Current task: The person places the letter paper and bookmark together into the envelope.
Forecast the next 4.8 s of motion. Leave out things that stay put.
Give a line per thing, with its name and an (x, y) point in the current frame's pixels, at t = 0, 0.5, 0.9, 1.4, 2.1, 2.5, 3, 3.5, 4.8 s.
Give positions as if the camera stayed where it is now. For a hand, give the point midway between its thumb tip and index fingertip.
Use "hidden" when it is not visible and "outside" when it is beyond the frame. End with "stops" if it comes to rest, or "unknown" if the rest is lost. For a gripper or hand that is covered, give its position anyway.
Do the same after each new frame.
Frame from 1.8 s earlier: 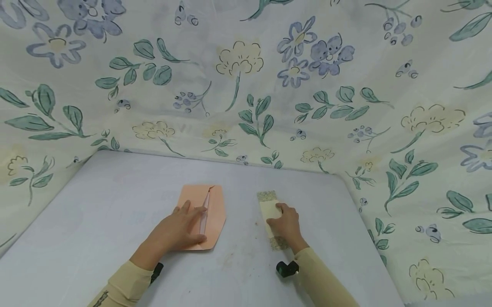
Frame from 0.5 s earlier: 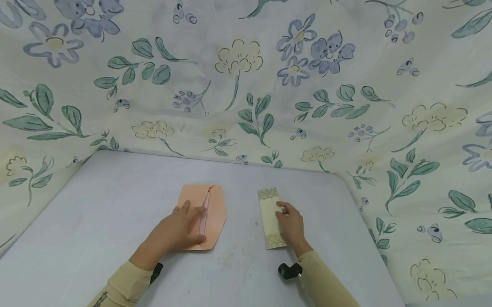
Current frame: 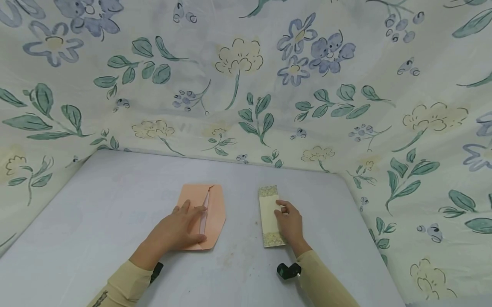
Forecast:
folded cream letter paper with patterned ends: (271, 217) (268, 217) (265, 217) (261, 217) (255, 216) (251, 216) (248, 216) (245, 216) (235, 215)
right hand: (263, 205) (259, 205) (255, 205) (252, 205) (246, 204) (243, 204) (240, 204) (236, 204) (227, 203)

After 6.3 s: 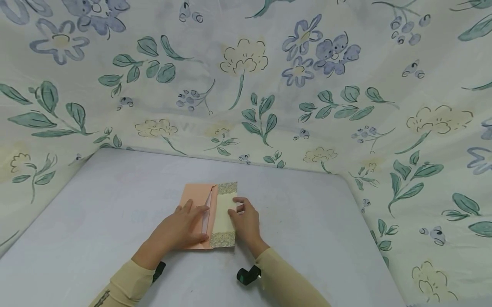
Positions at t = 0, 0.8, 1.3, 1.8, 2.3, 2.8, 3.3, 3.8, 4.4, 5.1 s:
folded cream letter paper with patterned ends: (225, 215) (219, 216) (217, 216) (213, 216) (213, 216) (211, 216) (208, 216) (207, 216) (206, 216) hidden
right hand: (220, 203) (213, 205) (213, 205) (207, 209) (206, 212) (205, 208) (201, 207) (200, 210) (199, 210) (208, 209)

